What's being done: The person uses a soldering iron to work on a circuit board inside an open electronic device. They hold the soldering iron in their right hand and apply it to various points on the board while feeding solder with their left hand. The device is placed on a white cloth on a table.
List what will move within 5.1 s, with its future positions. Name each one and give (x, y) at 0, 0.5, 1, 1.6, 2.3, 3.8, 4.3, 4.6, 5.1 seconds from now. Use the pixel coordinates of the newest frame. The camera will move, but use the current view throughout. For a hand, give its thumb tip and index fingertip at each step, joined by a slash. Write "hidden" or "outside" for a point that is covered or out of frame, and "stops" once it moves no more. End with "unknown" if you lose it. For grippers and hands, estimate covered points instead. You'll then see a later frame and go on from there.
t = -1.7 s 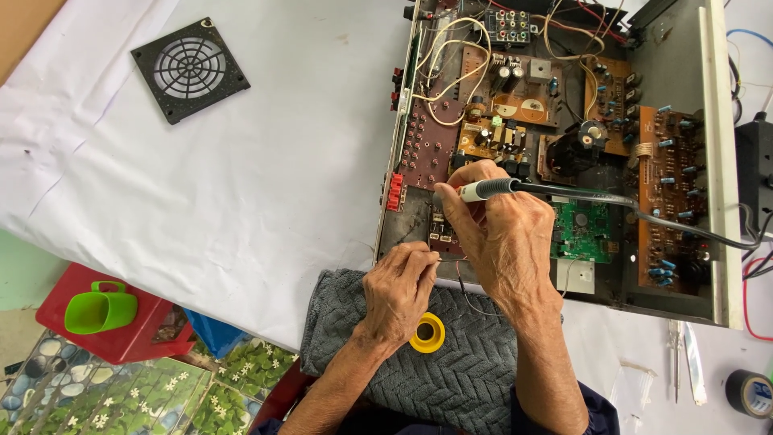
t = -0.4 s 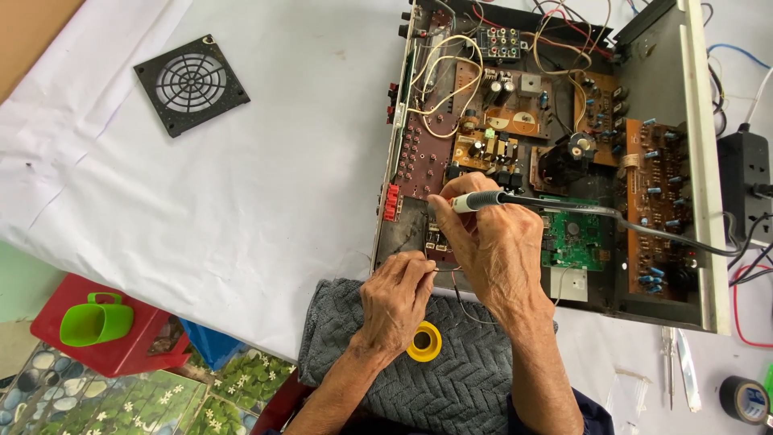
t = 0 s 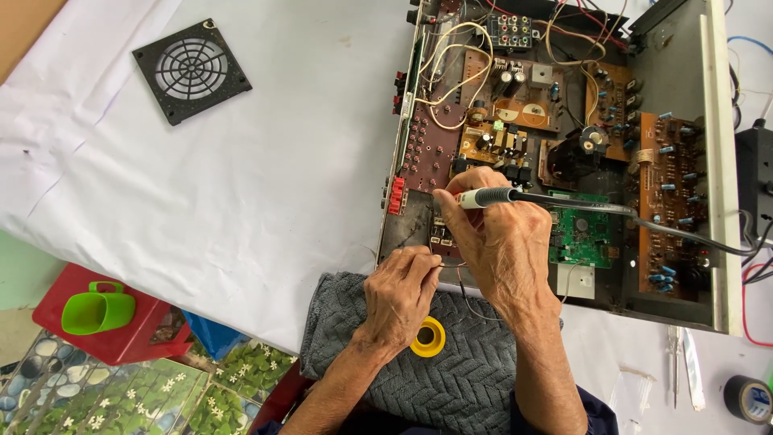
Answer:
white and grey soldering iron: (479, 198) (478, 199) (477, 200) (473, 201) (465, 204) (439, 220) (435, 221) (433, 222) (414, 230)
right hand: (438, 194)/(449, 200) (438, 192)/(448, 202) (438, 194)/(448, 202) (432, 195)/(444, 201) (425, 198)/(437, 204) (413, 207)/(424, 208) (412, 209)/(425, 208) (408, 209)/(421, 207) (399, 216)/(413, 212)

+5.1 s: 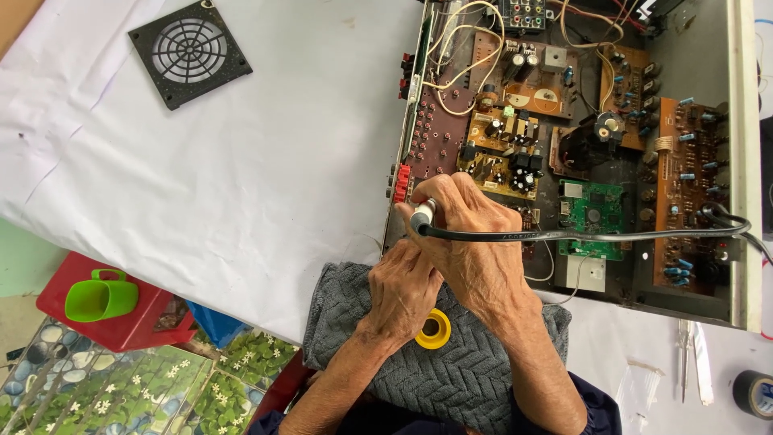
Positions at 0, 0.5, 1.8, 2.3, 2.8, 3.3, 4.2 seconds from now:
white and grey soldering iron: (422, 220) (414, 223) (426, 218) (478, 191) (482, 189) (480, 192) (498, 192)
right hand: (406, 206)/(421, 202) (400, 207)/(412, 204) (406, 208)/(418, 202) (438, 186)/(448, 192) (443, 185)/(453, 191) (444, 189)/(455, 195) (453, 188)/(464, 194)

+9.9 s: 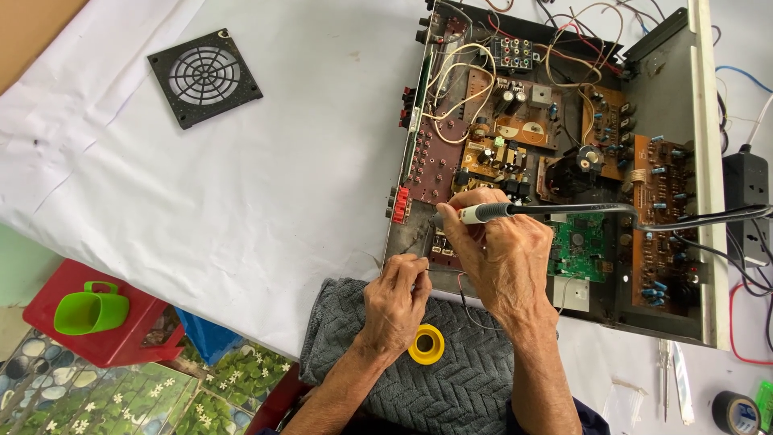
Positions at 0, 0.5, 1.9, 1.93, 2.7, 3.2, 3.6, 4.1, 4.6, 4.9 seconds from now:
white and grey soldering iron: (479, 213) (479, 213) (470, 213) (471, 214) (467, 215) stops

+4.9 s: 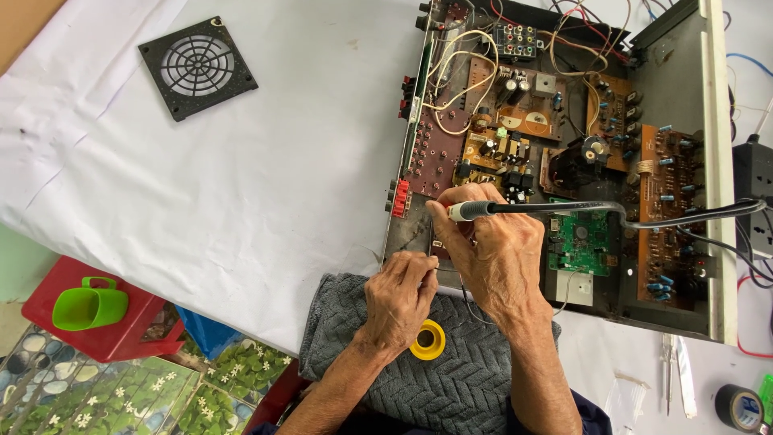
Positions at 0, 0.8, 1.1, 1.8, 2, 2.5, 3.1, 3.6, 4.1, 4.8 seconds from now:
white and grey soldering iron: (465, 210) (464, 212) (463, 212) (460, 214) (457, 213) (463, 211) (480, 206) (486, 204) (481, 204) (480, 206)
right hand: (433, 205)/(441, 212) (432, 206)/(439, 213) (432, 206)/(439, 213) (429, 206)/(436, 215) (427, 207)/(437, 214) (433, 206)/(440, 213) (444, 201)/(452, 209) (449, 200)/(458, 210) stops

